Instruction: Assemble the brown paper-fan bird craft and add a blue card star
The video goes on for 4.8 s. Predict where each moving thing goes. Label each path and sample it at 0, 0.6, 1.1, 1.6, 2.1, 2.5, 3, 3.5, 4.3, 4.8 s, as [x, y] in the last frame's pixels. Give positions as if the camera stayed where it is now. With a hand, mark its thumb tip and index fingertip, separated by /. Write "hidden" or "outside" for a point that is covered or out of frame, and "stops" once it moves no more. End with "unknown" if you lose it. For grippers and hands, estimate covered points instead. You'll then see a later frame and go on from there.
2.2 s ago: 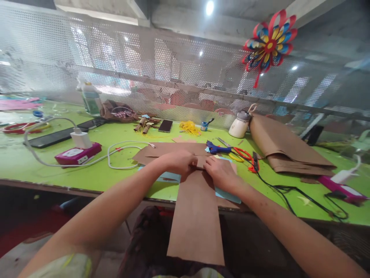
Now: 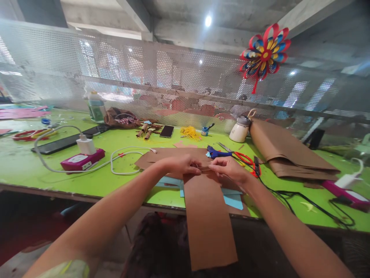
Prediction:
long brown paper strip: [208, 214] [213, 217] [213, 210] [213, 212] [211, 211] [212, 214] [211, 219] [219, 224] [203, 209] [204, 210]
left hand: [202, 174]/[202, 177] [202, 171]/[204, 173] [203, 165]/[197, 173] [203, 165]/[196, 172] [201, 166]/[191, 172] [202, 167]/[194, 173] [205, 166]/[200, 172] unknown
right hand: [209, 168]/[211, 171] [208, 167]/[208, 169] [210, 163]/[208, 162] [211, 161]/[208, 162] [211, 162]/[213, 167] [211, 164]/[214, 170] [218, 167]/[210, 158] [214, 171]/[211, 171] [203, 171]/[203, 172] [202, 171]/[200, 172]

